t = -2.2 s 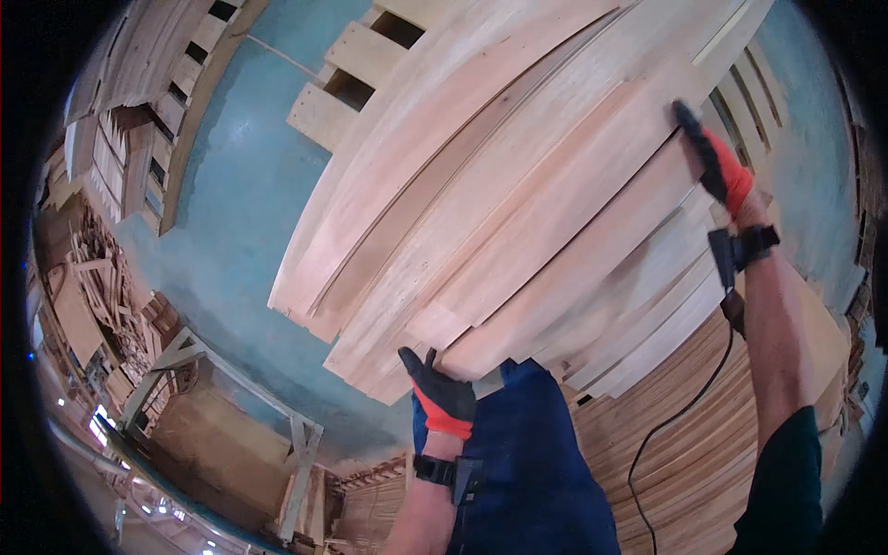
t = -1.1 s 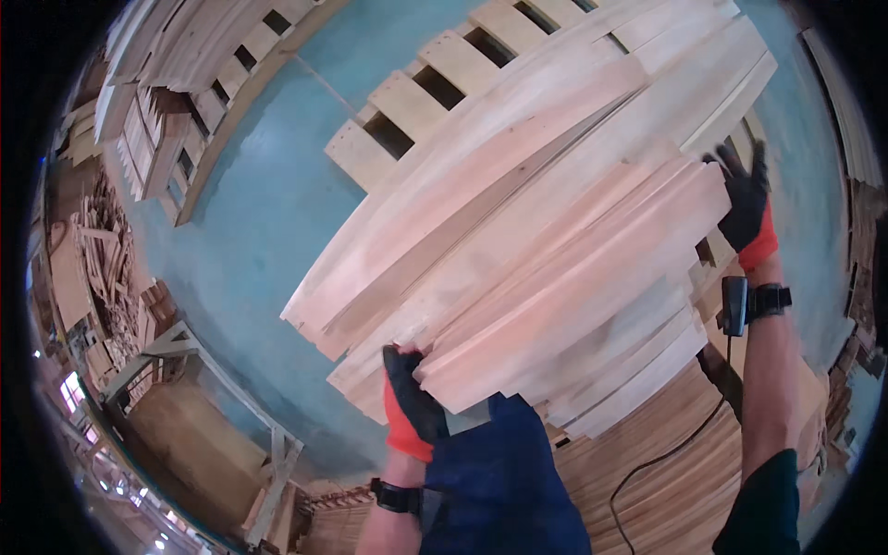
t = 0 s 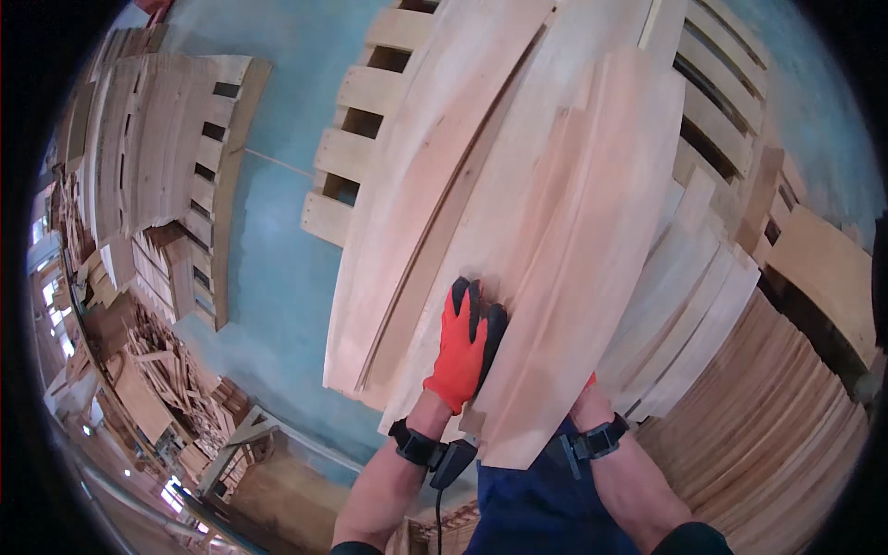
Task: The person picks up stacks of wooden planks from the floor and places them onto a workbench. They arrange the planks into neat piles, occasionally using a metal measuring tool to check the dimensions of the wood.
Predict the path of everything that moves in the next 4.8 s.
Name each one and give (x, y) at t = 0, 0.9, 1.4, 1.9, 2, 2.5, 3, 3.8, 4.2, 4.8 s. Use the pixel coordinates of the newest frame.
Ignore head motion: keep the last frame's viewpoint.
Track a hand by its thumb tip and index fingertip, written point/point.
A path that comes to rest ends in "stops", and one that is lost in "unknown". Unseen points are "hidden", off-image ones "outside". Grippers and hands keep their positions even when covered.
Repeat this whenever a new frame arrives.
bundle of pale wooden planks: (583, 250) (573, 275) (553, 342) (361, 532) (321, 552) outside outside outside outside outside
left hand: (482, 317)/(472, 286) (559, 442)/(513, 350) (559, 495)/(507, 425) outside outside outside outside outside outside outside
right hand: (574, 328)/(543, 325) (549, 345)/(538, 334) (555, 402)/(539, 389) (474, 541)/(460, 518) (436, 549)/(422, 530) outside outside outside outside outside

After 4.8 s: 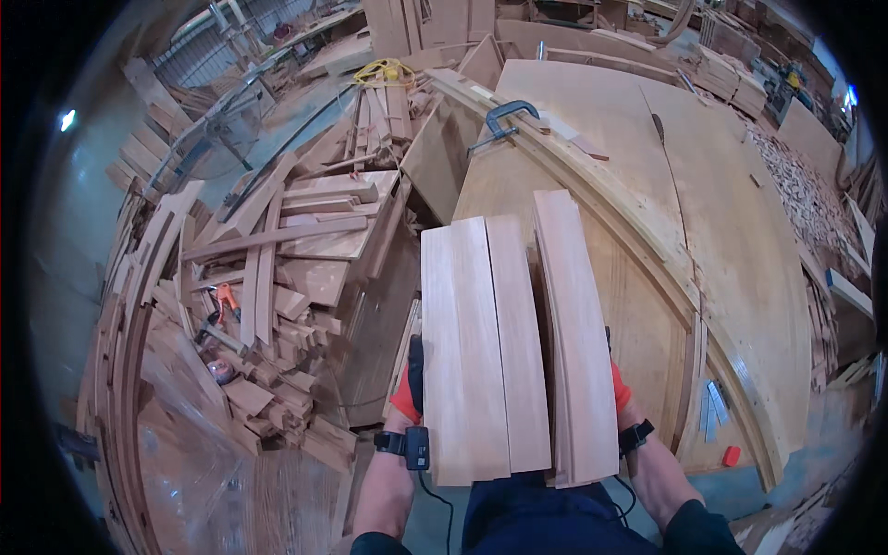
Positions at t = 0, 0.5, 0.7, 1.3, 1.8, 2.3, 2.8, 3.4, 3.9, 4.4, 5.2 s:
bundle of pale wooden planks: (579, 333) (547, 335) (542, 338) (555, 330) (531, 326) (568, 327) (568, 327) (568, 327) (568, 327) (548, 324) (572, 333)
left hand: (410, 343)/(429, 336) (419, 341)/(429, 333) (430, 365)/(426, 340) (402, 404)/(397, 384) (402, 412)/(392, 387) (407, 409)/(400, 385) (412, 414)/(406, 386) (417, 402)/(420, 376) (450, 393)/(432, 356) (453, 399)/(435, 356) (522, 475)/(539, 426)
right hand: (588, 348)/(569, 342) (590, 335)/(585, 322) (535, 364)/(582, 296) (539, 342)/(576, 264) (499, 353)/(536, 288) (454, 374)/(486, 310) (461, 371)/(494, 309) (428, 367)/(470, 309) (577, 338)/(610, 313) (542, 358)/(572, 336) (573, 361)/(577, 354)

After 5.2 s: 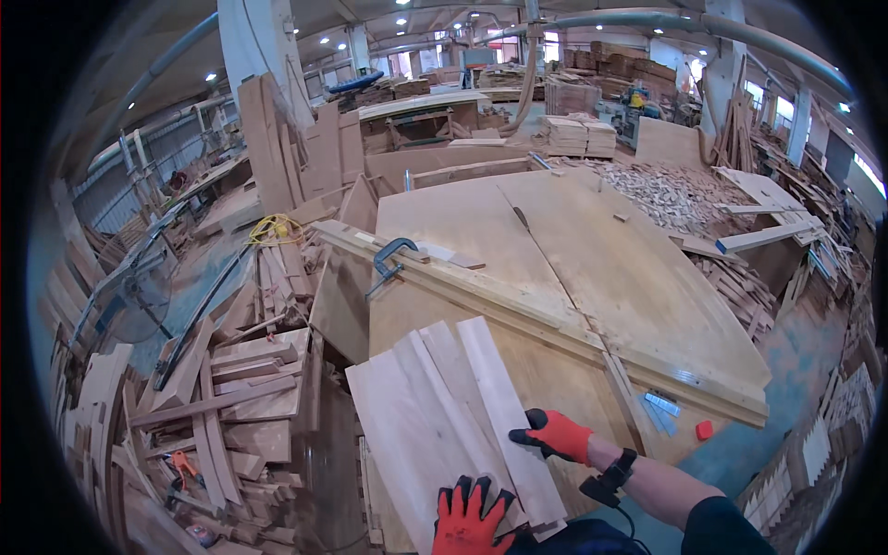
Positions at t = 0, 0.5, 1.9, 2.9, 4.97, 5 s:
bundle of pale wooden planks: (499, 416) (483, 420) (509, 410) (483, 429) (495, 472) (495, 472)
left hand: (515, 537)/(506, 494) (511, 541)/(503, 499) (510, 538)/(504, 501) (417, 493)/(378, 468) (467, 527)/(456, 470) (466, 526)/(456, 470)
right hand: (509, 436)/(514, 431) (486, 441)/(497, 418) (506, 433)/(527, 380) (481, 446)/(503, 410) outside outside

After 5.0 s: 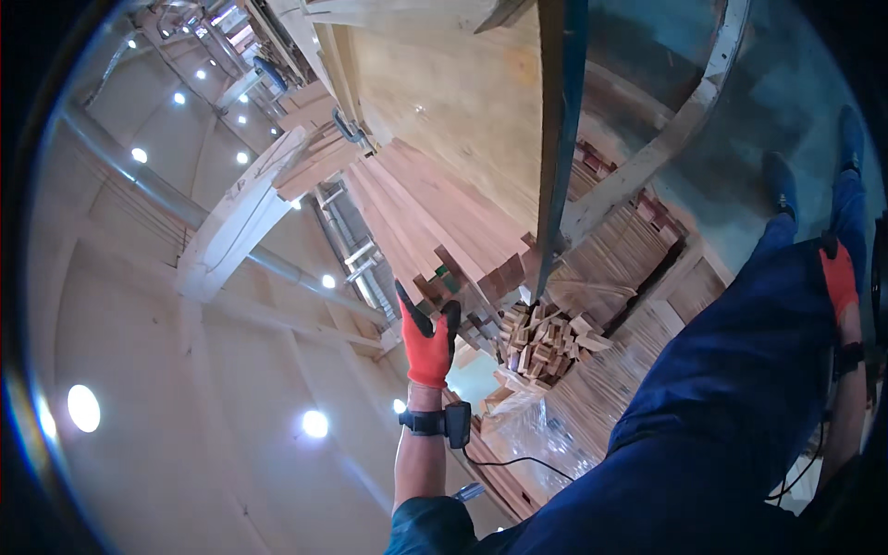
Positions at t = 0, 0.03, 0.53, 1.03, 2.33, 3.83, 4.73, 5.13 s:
bundle of pale wooden planks: (458, 215) (458, 215) (458, 215) (458, 215) (446, 221) (418, 192) (439, 227) (423, 220)
left hand: (450, 311)/(401, 279) (449, 311)/(401, 279) (436, 316)/(394, 284) (432, 313)/(390, 285) (415, 324)/(423, 282) (405, 329)/(415, 283) (442, 301)/(398, 282) (472, 293)/(402, 262)
right hand: (826, 248)/(829, 233) (825, 248)/(828, 233) (825, 249)/(827, 235) (824, 248)/(827, 235) (533, 269)/(494, 247) (539, 182)/(466, 126) (561, 251)/(508, 216) (553, 259)/(496, 220)

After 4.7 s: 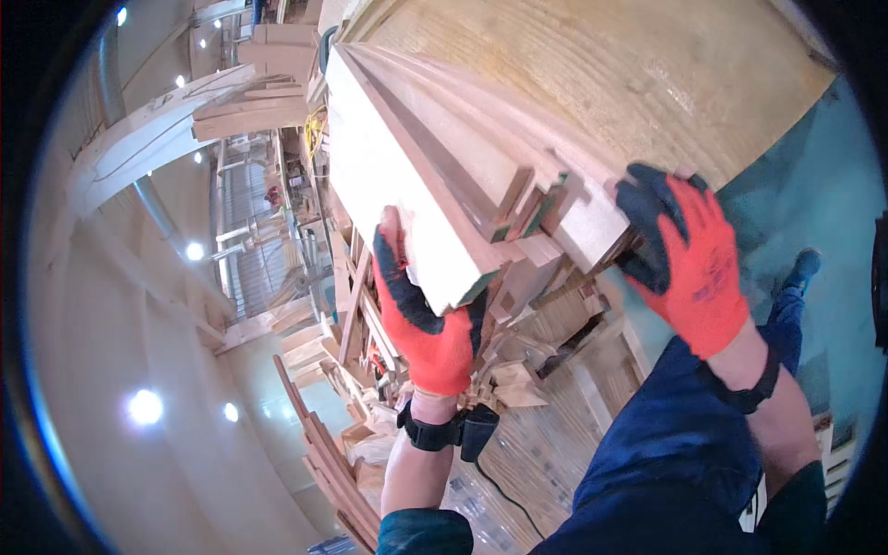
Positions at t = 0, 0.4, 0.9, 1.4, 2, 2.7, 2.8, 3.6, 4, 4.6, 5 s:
bundle of pale wooden planks: (520, 160) (510, 134) (338, 166) (309, 204) (309, 204) (378, 131) (388, 126) (428, 96) stops
single pale wooden plank: hidden hidden (388, 104) (424, 86) outside (516, 35) stops
pair of narrow wooden planks: hidden hidden hidden hidden hidden (379, 143) (379, 143) (392, 107) (397, 117) (403, 130) (406, 125)
left hand: (459, 283)/(376, 227) (518, 283)/(420, 188) (528, 277)/(432, 191) (539, 253)/(442, 179) (534, 252)/(455, 178) (495, 238)/(442, 189) (493, 241)/(439, 191) (416, 157)/(414, 164) (443, 150)/(451, 146) (435, 165)/(449, 148) (457, 203)/(436, 171)
right hand: (646, 261)/(647, 186) (640, 267)/(625, 184) (505, 267)/(462, 129) (566, 247)/(509, 117) (624, 49)/outside (479, 149)/(506, 110) (477, 152)/(506, 117) (482, 196)/(469, 96) (474, 207)/(464, 108) (467, 188)/(445, 134) (451, 137)/(461, 109)

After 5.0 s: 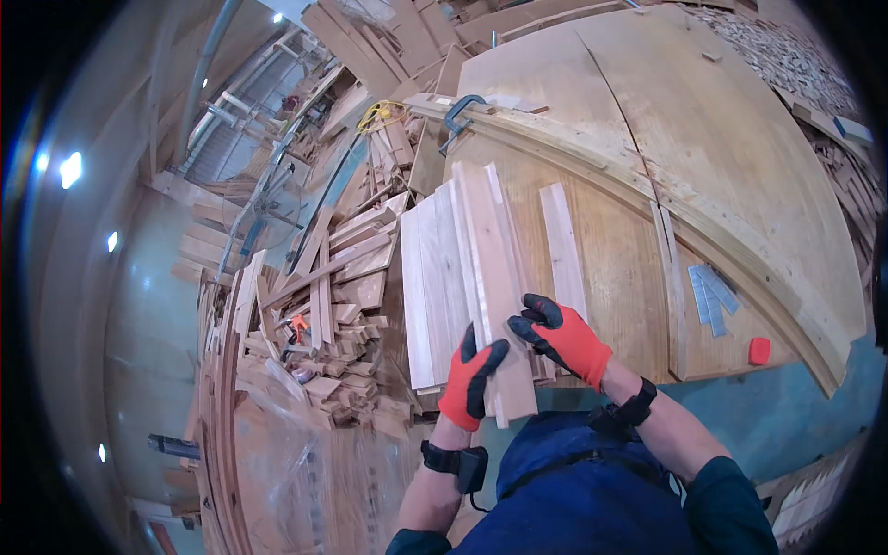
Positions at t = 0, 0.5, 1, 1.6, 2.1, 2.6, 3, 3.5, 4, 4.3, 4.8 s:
pair of narrow wooden planks: (495, 284) (526, 294) (571, 304) (615, 316) (611, 336) (601, 350) (595, 362) (615, 368) (623, 372) (634, 374) (618, 388)
left hand: (502, 347)/(494, 319) (543, 375)/(516, 333) (575, 384)/(553, 345) (525, 431)/(537, 406) (522, 449)/(534, 419) (543, 440)/(566, 411) (544, 427)/(569, 416) (577, 453)/(617, 442) (614, 467)/(618, 449) (601, 471)/(597, 447) (597, 506)/(585, 473)
right hand: (516, 326)/(519, 302) (540, 323)/(540, 300) (568, 329)/(565, 309) (623, 323)/(597, 323) (610, 339)/(606, 343) (587, 356)/(598, 353) (621, 362)/(605, 362) (620, 404)/(632, 376) (627, 409)/(621, 397) (624, 425)/(620, 411) (604, 443)/(603, 434)

